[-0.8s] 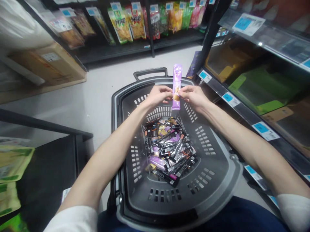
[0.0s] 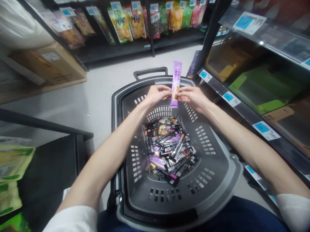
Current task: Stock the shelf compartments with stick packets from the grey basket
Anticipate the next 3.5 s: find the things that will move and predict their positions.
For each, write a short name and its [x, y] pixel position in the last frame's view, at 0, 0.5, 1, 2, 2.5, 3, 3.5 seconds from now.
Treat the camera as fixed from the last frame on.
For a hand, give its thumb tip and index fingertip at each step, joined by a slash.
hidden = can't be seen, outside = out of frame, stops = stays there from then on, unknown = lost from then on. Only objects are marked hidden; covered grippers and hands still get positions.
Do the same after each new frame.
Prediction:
purple stick packet: [176, 84] [177, 85] [178, 83] [172, 82] [175, 81] [177, 79] [186, 74]
left hand: [173, 94]/[172, 92] [174, 92]/[172, 90] [174, 96]/[174, 88] [170, 98]/[171, 94] [175, 97]/[173, 94] [178, 94]/[177, 90] [175, 88]/[173, 80]

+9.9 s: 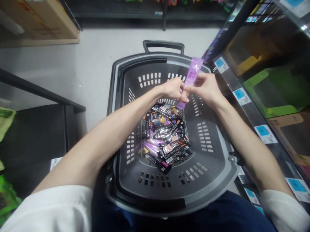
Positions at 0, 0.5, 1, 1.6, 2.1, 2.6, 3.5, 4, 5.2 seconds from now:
purple stick packet: [190, 82] [191, 77] [192, 76] [192, 75] [192, 77] [197, 71] [203, 64] [215, 63] [223, 65]
left hand: [186, 104]/[184, 95] [191, 97]/[189, 90] [193, 95]/[190, 89] unknown
right hand: [180, 90]/[188, 81] [192, 72]/[192, 74] [196, 66]/[193, 75] [195, 67]/[193, 75] [192, 72]/[192, 74] [197, 67]/[197, 72] [193, 74]/[203, 67] [200, 66]/[204, 65] [198, 65]/[204, 63]

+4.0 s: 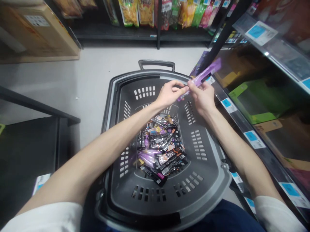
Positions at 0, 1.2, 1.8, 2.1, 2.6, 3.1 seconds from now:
purple stick packet: [200, 79] [205, 82] [204, 82] [203, 82] [201, 82] [202, 79]
left hand: [190, 88]/[184, 88] [185, 79]/[180, 69] [185, 83]/[183, 70] [185, 82]/[182, 72] [185, 88]/[181, 73] [184, 88]/[179, 72]

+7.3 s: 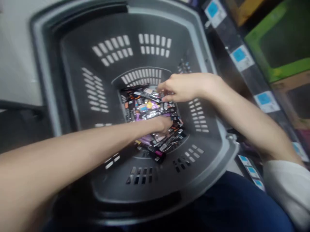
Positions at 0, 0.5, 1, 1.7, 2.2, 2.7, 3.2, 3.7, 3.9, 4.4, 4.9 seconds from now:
black and orange stick packet: hidden [159, 84] [179, 42] [184, 34] [183, 37] [186, 33] [184, 14] [195, 28] [196, 27] outside outside
right hand: [158, 84]/[159, 89] [155, 62]/[167, 74] [204, 1]/[188, 6] outside/[202, 18] outside/[203, 19] outside/[205, 20] outside outside outside outside outside

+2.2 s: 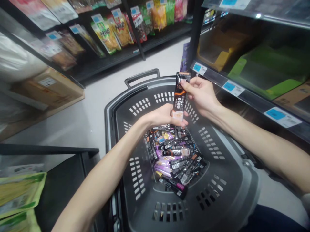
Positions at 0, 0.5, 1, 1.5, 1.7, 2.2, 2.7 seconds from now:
black and orange stick packet: [180, 98] [181, 95] [178, 90] [186, 93] [186, 93] [178, 76] [177, 76]
left hand: [186, 127]/[187, 116] [188, 122]/[187, 111] [185, 108]/[184, 100] [189, 110]/[190, 112] [189, 108]/[188, 110] [158, 78]/[155, 77] [158, 78]/[155, 78]
right hand: [179, 77]/[189, 87] [181, 76]/[191, 87] [181, 75]/[185, 78] [182, 79]/[186, 77] [184, 77]/[187, 75] [192, 71]/[197, 72] [192, 72]/[195, 74]

